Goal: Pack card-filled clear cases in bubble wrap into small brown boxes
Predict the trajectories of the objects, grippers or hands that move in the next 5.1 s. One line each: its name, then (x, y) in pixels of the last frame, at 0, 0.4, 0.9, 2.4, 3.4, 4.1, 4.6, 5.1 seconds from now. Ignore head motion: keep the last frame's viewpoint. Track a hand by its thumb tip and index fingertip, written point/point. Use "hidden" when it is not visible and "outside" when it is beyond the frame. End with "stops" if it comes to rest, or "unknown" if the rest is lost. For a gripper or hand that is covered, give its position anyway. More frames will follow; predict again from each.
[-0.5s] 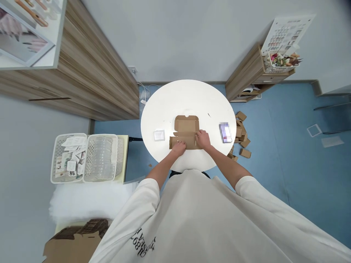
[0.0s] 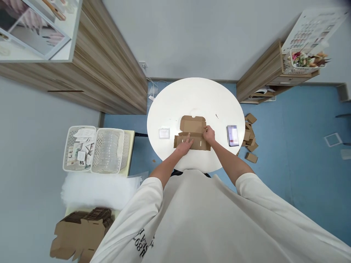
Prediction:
left hand: (188, 149)/(194, 140) (188, 150)/(192, 143) (187, 150)/(191, 145) (183, 144)/(184, 141) (186, 149)/(186, 137) stops
right hand: (205, 132)/(204, 128) (204, 137)/(205, 131) (195, 150)/(198, 136) (195, 150)/(197, 135) (194, 151)/(197, 135) (209, 149)/(212, 140) (202, 147)/(202, 138) (201, 144)/(202, 145)

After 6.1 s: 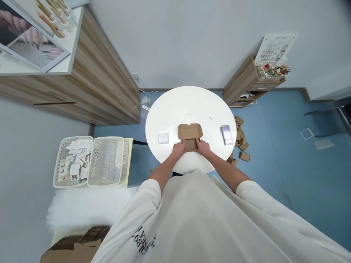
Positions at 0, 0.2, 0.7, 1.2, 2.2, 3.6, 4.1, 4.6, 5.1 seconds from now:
bubble-wrapped clear case with card: (163, 138) (163, 138) (163, 137) (182, 138) (192, 144) hidden hidden hidden hidden
left hand: (185, 151)/(184, 140) (173, 141)/(170, 137) (164, 140)/(160, 140) (179, 141)/(177, 140) (179, 137)/(177, 133) (183, 138)/(181, 137) (180, 150)/(182, 146) (183, 149)/(182, 140) (180, 135)/(180, 131)
right hand: (194, 151)/(196, 138) (194, 150)/(196, 138) (195, 150)/(196, 138) (194, 150)/(196, 138) (198, 143)/(202, 135) (199, 137)/(197, 136) (199, 150)/(197, 145) (201, 149)/(198, 141) (199, 135)/(199, 130)

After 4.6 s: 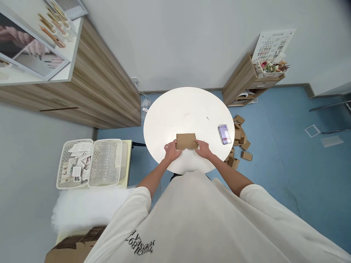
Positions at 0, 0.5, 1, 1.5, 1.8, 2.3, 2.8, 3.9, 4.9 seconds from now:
small brown cardboard box: (186, 141) (186, 133) (186, 133) (186, 133) (186, 134) (186, 134) (185, 143) (188, 147) (245, 148)
left hand: (180, 150)/(178, 140) (177, 135)/(177, 132) (177, 133)/(177, 131) (177, 134)/(178, 130) (180, 141)/(178, 131) (178, 139)/(178, 132) (177, 153)/(180, 146) (182, 157)/(183, 150) (239, 158)/(239, 150)
right hand: (197, 149)/(195, 141) (196, 135)/(195, 130) (196, 134)/(195, 130) (196, 134)/(194, 130) (192, 140)/(194, 131) (190, 139)/(194, 131) (193, 151)/(193, 145) (194, 156)/(194, 150) (252, 158)/(252, 152)

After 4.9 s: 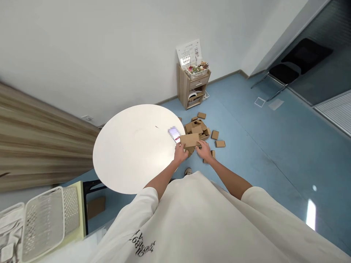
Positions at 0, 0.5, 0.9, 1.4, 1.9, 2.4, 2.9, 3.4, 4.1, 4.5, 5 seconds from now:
small brown cardboard box: (190, 140) (205, 126) (202, 120) (202, 120) hidden hidden hidden hidden hidden hidden hidden
left hand: (187, 151)/(186, 144) (200, 134)/(199, 128) (198, 135)/(196, 128) (195, 139)/(195, 133) (174, 148)/(175, 142) (145, 172)/(146, 164) (120, 189)/(118, 182) (104, 207)/(103, 200) (60, 237)/(61, 225) (61, 240)/(61, 228) (59, 241)/(57, 230)
right hand: (197, 146)/(197, 141) (211, 131)/(213, 126) (207, 136)/(208, 131) (204, 139)/(203, 136) (185, 145)/(183, 141) (159, 164)/(157, 160) (131, 179)/(128, 175) (116, 188)/(112, 187) (66, 220)/(63, 219) (58, 224)/(60, 224) (62, 223)/(60, 221)

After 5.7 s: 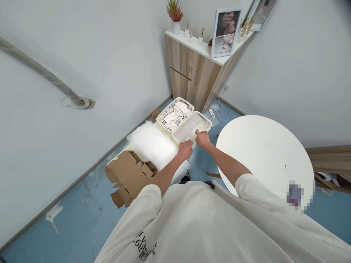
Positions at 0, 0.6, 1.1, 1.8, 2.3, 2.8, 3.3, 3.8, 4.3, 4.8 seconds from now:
empty clear plastic case: (194, 134) (228, 143) (254, 170) (260, 175) (260, 174) (263, 171) stops
left hand: (191, 149)/(193, 143) (217, 151)/(219, 146) (243, 173)/(242, 167) (248, 177)/(248, 172) (249, 177)/(249, 171) (252, 168)/(251, 165) (252, 167)/(251, 166) (252, 167)/(251, 167) (253, 168)/(252, 168) (254, 169)/(253, 170)
right hand: (198, 138)/(196, 133) (232, 147)/(232, 144) (255, 175)/(255, 172) (259, 183)/(256, 179) (256, 181)/(254, 175) (262, 176)/(257, 173) (262, 174)/(256, 173) (262, 176)/(256, 173) (259, 176)/(256, 177) (257, 178)/(254, 176)

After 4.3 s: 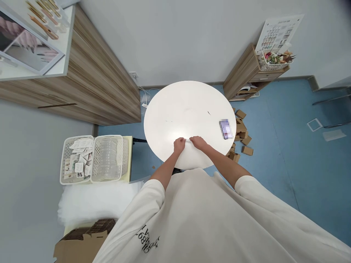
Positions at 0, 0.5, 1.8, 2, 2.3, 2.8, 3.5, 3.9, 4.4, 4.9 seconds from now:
left hand: (185, 140)/(186, 139) (185, 140)/(187, 141) (185, 148)/(184, 142) (185, 149)/(184, 144) (187, 150)/(186, 144) (178, 149)/(177, 144) (123, 163)/(123, 157) (89, 174)/(89, 168) (80, 169)/(77, 167) (80, 170)/(80, 167)
right hand: (192, 142)/(192, 145) (193, 144)/(190, 144) (194, 136)/(192, 131) (196, 142)/(194, 136) (195, 146)/(193, 143) (190, 141)/(186, 138) (144, 151)/(140, 152) (112, 158)/(109, 160) (90, 158)/(88, 159) (83, 158)/(83, 159)

